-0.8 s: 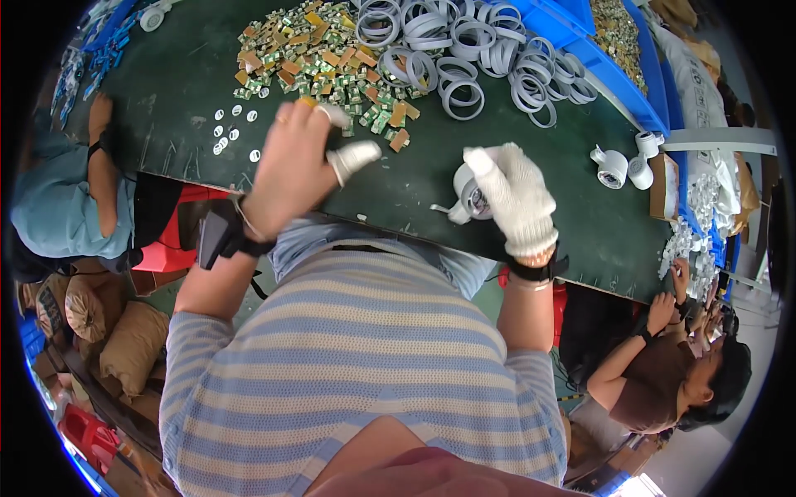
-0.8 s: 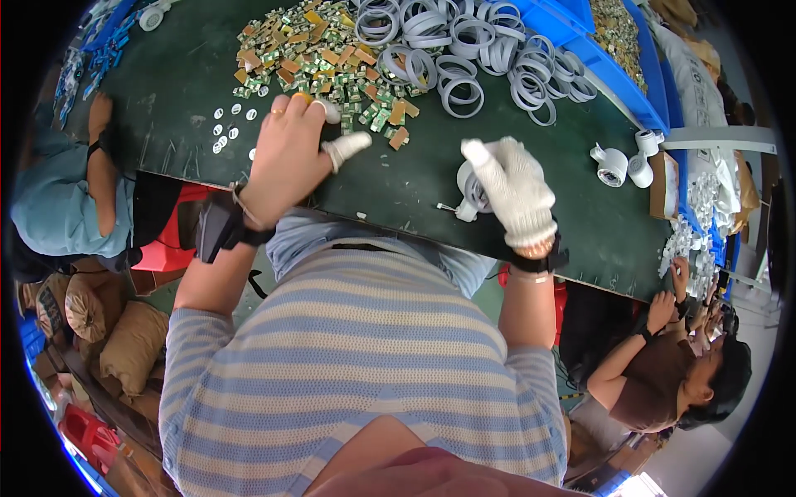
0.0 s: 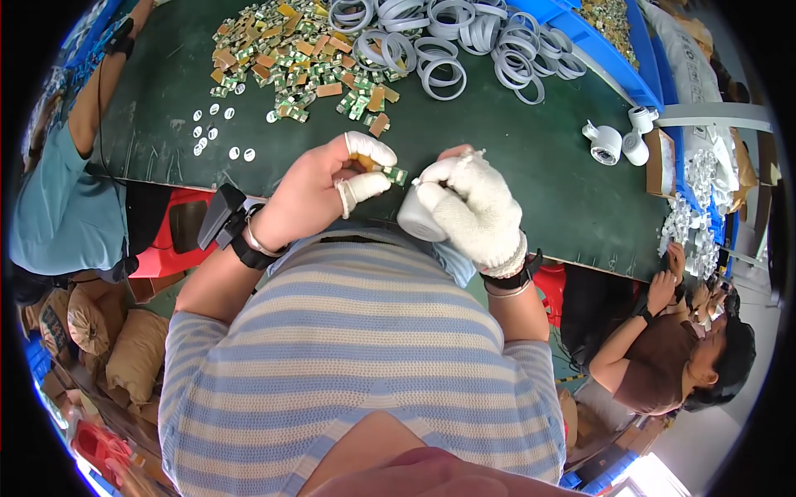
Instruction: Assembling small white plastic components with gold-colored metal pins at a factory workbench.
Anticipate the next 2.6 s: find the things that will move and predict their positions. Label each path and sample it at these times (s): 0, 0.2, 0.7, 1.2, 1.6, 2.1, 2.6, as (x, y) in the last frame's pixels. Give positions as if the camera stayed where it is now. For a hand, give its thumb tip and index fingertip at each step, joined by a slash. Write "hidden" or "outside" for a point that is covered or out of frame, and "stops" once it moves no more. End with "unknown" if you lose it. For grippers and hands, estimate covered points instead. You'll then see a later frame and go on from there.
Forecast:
white cylindrical plastic housing: (424, 212) (424, 216) (423, 203) (338, 172) (274, 153) (210, 136) (161, 13)
small green circuit board: (394, 175) (399, 188) (400, 183) (399, 189) (395, 202) hidden hidden
left hand: (383, 184)/(388, 161) (389, 197)/(395, 173) (389, 196)/(389, 175) (386, 202)/(388, 182) (383, 210)/(386, 197) (192, 113)/(191, 92) (304, 128)/(299, 85)
right hand: (429, 192)/(430, 185) (424, 196)/(424, 191) (420, 192)/(424, 190) (415, 200)/(420, 192) (407, 208)/(412, 199) (443, 189)/(449, 160) (588, 145)/(617, 132)

